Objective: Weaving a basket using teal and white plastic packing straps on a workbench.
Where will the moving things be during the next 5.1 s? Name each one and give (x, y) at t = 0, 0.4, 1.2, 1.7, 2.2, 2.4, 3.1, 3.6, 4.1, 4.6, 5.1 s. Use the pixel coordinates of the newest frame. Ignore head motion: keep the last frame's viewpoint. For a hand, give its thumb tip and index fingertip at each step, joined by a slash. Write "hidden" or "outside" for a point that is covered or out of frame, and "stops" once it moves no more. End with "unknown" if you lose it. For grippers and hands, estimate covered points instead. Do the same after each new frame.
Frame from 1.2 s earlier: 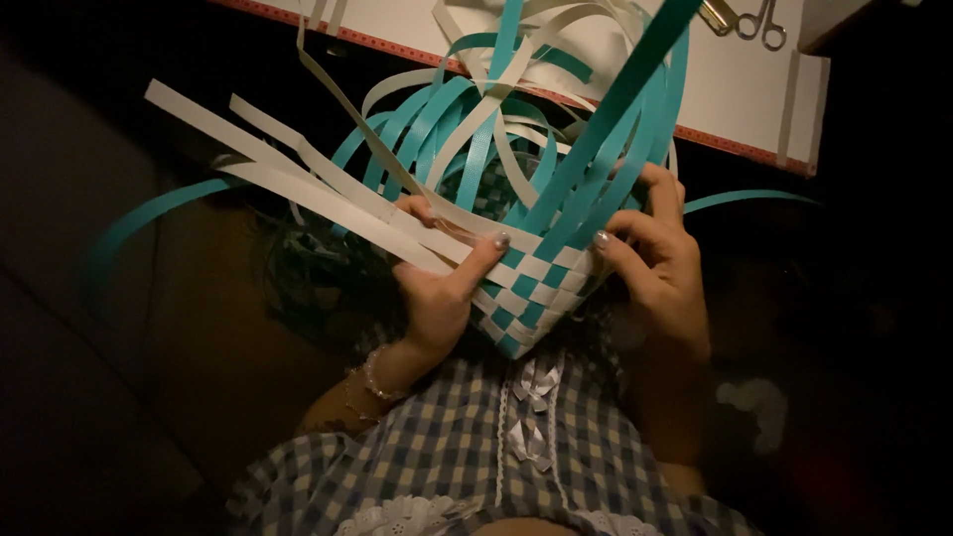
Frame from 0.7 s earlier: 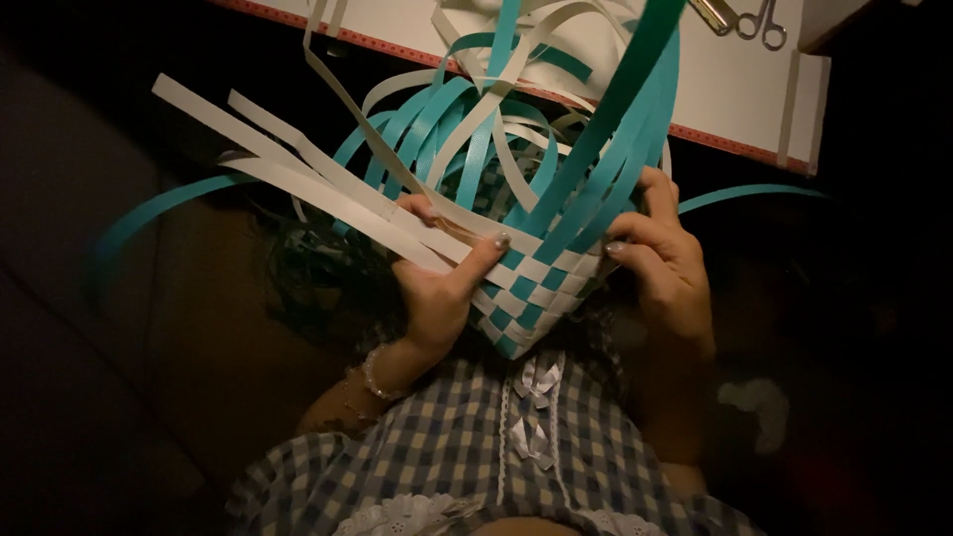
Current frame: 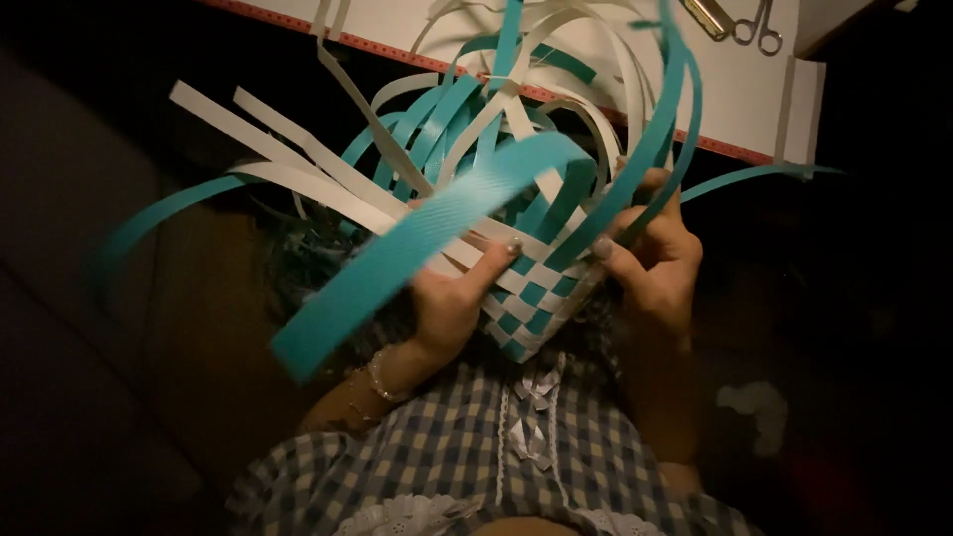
teal and white woven strap basket: (503, 226) (503, 222) (504, 219) (499, 230) (494, 229) (494, 230) (506, 227) (506, 224) (511, 228) (523, 228) (509, 223)
left hand: (514, 247)/(479, 247) (514, 240)/(469, 227) (512, 233)/(448, 212) (515, 237)/(455, 220) (518, 236)/(458, 219) (522, 241)/(464, 224) (538, 242)/(470, 244) (534, 234)/(471, 241) (540, 248)/(471, 250) (554, 268)/(494, 268) (540, 248)/(487, 255)
right hand: (594, 244)/(603, 252) (648, 234)/(627, 237) (699, 203)/(718, 153) (578, 215)/(610, 168) (699, 216)/(665, 161) (616, 180)/(600, 151) (574, 210)/(601, 171) (567, 196)/(613, 125) (631, 139)/(732, 107) (614, 134)/(642, 121) (566, 165)/(576, 151)

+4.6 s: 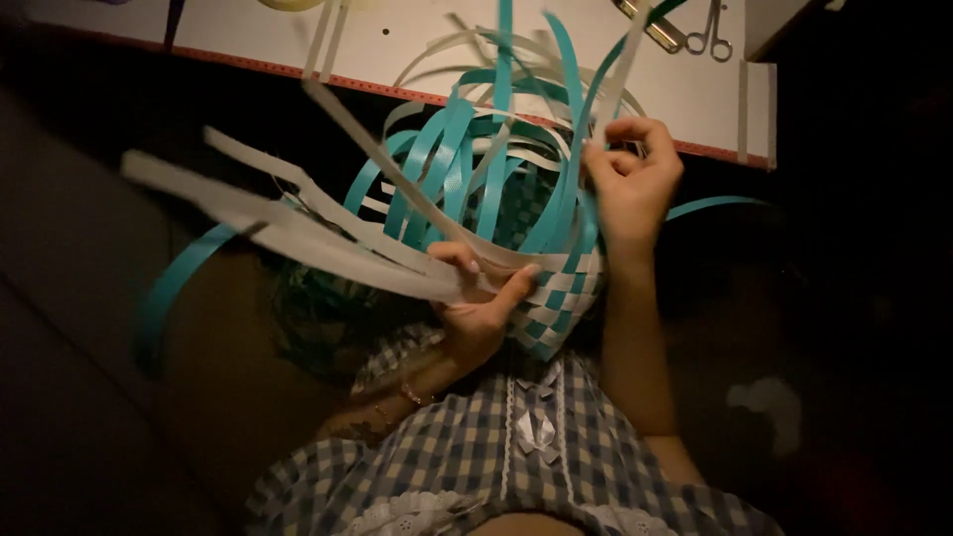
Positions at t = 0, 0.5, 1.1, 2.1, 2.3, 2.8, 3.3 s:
teal and white woven strap basket: (509, 235) (495, 231) (495, 229) (488, 219) (494, 211) stops
left hand: (539, 267)/(483, 271) (526, 251)/(477, 261) (521, 249)/(471, 245) (522, 240)/(472, 225) (503, 233)/(455, 225) (489, 243)/(436, 234) (476, 255)/(415, 247)
right hand: (586, 145)/(610, 130) (543, 175)/(551, 161) (543, 180)/(535, 198) (527, 213)/(537, 198) (585, 183)/(588, 165) (637, 206)/(638, 204) (669, 204)/(664, 200)

